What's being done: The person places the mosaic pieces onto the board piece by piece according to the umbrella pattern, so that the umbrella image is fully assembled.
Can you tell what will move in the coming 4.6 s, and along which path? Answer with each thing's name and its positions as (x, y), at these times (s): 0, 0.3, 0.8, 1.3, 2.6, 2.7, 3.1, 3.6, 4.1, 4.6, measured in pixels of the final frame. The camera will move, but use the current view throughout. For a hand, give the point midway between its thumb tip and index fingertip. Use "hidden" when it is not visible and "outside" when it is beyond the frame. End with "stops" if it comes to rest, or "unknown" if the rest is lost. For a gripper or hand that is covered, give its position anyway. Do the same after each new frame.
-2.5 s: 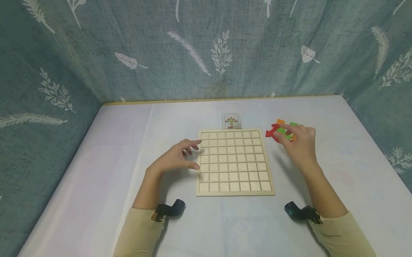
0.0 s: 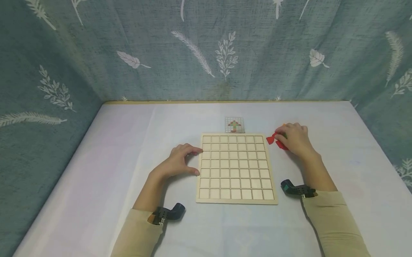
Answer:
red triangle tile: (274, 136) (276, 133) (259, 135) (240, 135) (232, 148) stops
right hand: (270, 134) (271, 133) (254, 136) (235, 136) (226, 147) (226, 147) (229, 146) (247, 137) (267, 131) (266, 140)

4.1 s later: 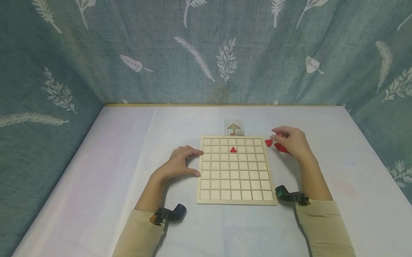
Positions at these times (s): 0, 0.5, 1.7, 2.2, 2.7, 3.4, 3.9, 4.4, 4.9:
red quarter-circle tile: (268, 143) (269, 142) (268, 139) (256, 146) (244, 155) stops
right hand: (265, 134) (265, 142) (261, 140) (249, 148) (237, 157) (235, 157) (247, 150) (271, 143) (271, 144)

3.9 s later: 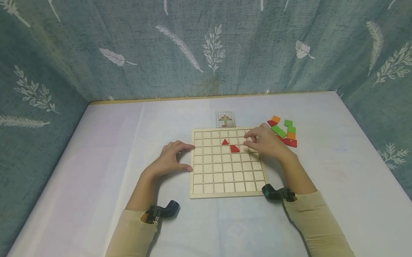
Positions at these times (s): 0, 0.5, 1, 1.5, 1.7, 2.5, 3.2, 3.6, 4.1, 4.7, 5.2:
red quarter-circle tile: (269, 135) (269, 134) (268, 134) (264, 137) (264, 135) (253, 134) (220, 147) (215, 150) stops
right hand: (239, 142) (263, 133) (263, 134) (260, 136) (259, 137) (250, 136) (217, 147) (211, 151) (212, 150) (216, 147) (242, 135)

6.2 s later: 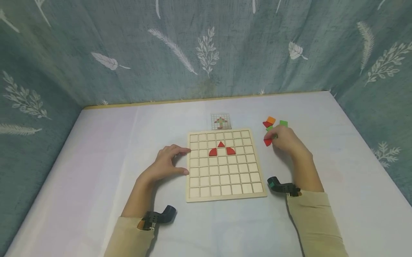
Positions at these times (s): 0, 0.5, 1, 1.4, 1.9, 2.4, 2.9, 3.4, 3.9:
red quarter-circle tile: (268, 142) (266, 141) (263, 140) (249, 151) (241, 158) stops
right hand: (265, 139) (259, 141) (256, 143) (242, 153) (235, 159) (236, 158) (264, 147) (282, 144) (278, 146)

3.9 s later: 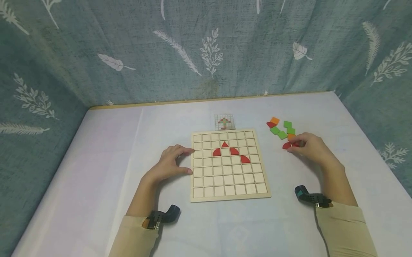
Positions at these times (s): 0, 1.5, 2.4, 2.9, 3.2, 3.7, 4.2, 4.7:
red quarter-circle tile: (287, 146) (221, 156) (208, 162) stops
right hand: (282, 147) (218, 158) (205, 162) (211, 157) (226, 148) (259, 136) (277, 137) (277, 139)

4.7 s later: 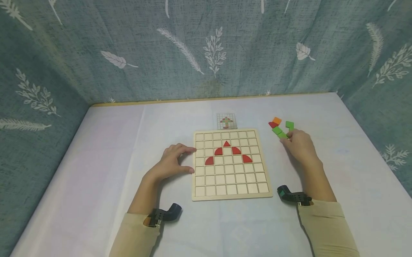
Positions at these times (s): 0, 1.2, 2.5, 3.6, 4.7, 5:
green square tile: (283, 136) (236, 138) (227, 150) stops
right hand: (278, 138) (232, 140) (223, 149) (227, 143) (274, 131) (275, 132)

